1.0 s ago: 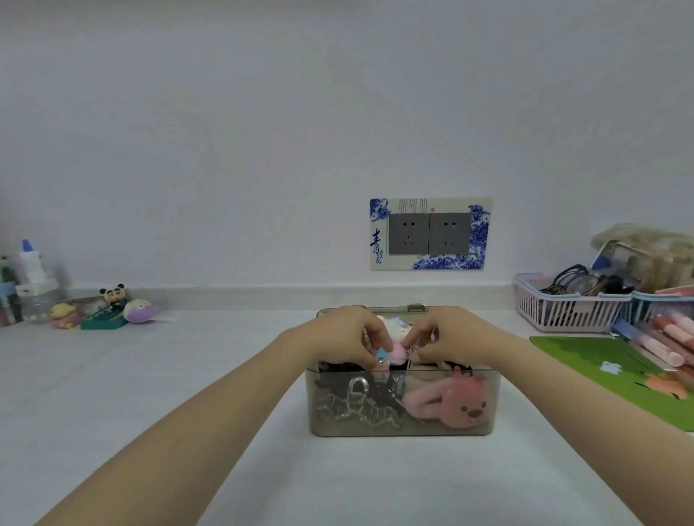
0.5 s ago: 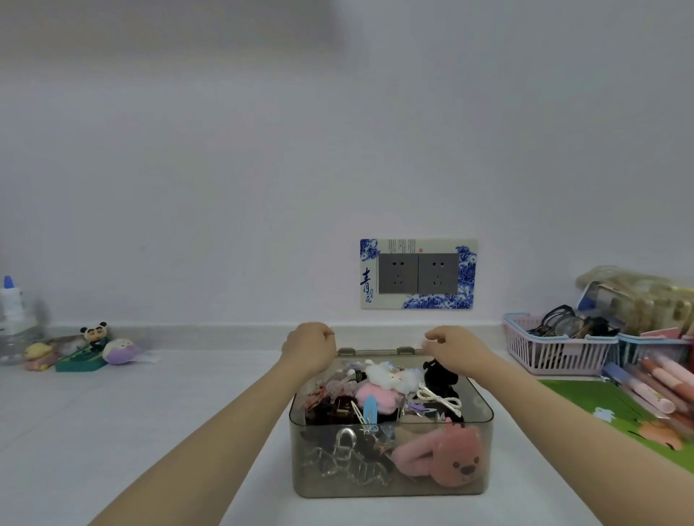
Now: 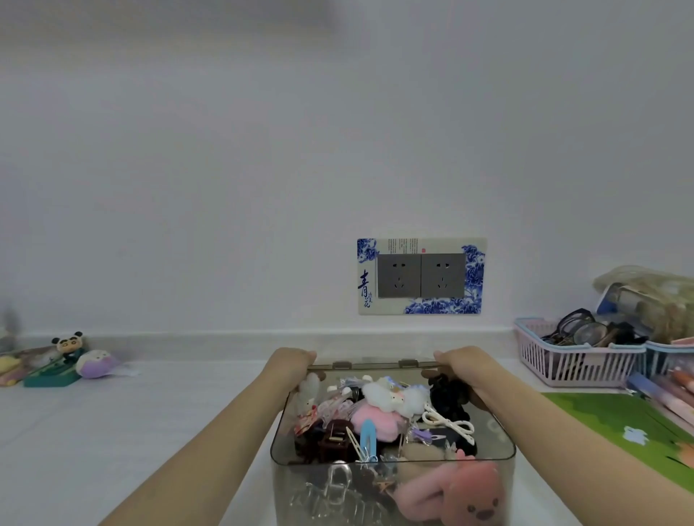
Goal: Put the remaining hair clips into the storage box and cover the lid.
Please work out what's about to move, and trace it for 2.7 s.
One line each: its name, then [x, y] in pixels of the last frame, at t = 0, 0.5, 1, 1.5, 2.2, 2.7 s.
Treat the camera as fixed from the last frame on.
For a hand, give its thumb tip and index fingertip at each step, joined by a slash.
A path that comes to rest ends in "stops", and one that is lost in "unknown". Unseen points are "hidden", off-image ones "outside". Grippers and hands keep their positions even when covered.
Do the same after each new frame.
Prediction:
translucent gray storage box with hinged lid: [393, 461] [395, 476] [396, 488] [397, 503] [377, 389] [374, 369]
light blue hair clip: [368, 439] [368, 439] [368, 439] [368, 439] [362, 378] [361, 369]
left hand: [313, 355]/[314, 367] [303, 335]/[299, 323] [249, 335]/[289, 349] [283, 426]/[310, 435] [309, 354]/[324, 350] [316, 338]/[320, 330]
right hand: [429, 355]/[435, 370] [451, 337]/[440, 337] [501, 324]/[465, 352] [481, 419]/[473, 417] [433, 351]/[426, 361] [427, 334]/[427, 341]

